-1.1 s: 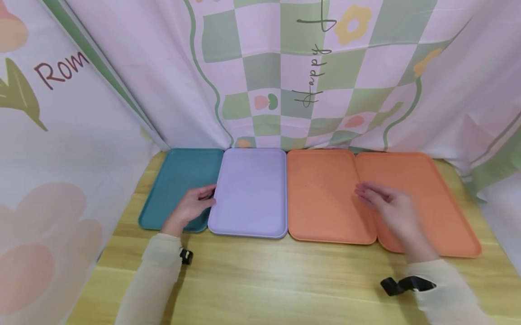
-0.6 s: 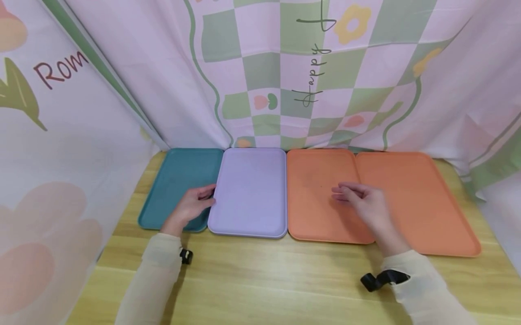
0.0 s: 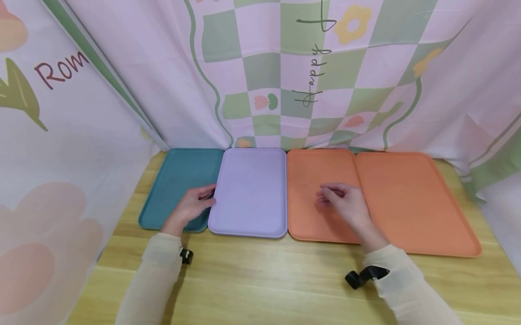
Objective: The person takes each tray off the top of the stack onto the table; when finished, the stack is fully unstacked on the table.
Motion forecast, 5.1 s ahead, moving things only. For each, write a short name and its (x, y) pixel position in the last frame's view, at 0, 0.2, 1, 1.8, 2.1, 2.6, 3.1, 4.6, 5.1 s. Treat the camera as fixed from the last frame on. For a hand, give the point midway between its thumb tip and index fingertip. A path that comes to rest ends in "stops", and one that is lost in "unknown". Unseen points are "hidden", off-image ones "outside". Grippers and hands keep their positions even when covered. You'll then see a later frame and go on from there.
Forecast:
lavender plastic tray: (251, 190) (251, 190) (251, 190) (251, 190) (251, 190) (251, 189) (252, 189) (275, 201) (280, 204)
right hand: (332, 187) (325, 189) (301, 194) (295, 196) (295, 195) (294, 194) (298, 195) (324, 195) (330, 196)

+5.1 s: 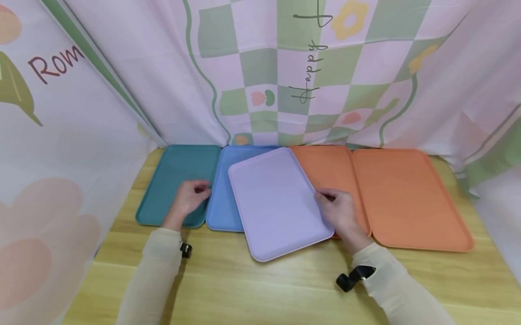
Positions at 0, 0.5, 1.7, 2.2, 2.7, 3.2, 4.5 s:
lavender plastic tray: (277, 200) (281, 206) (288, 238) (285, 258) (283, 273) (283, 281) (282, 286)
right hand: (326, 192) (331, 191) (336, 207) (324, 219) (315, 229) (308, 235) (308, 236)

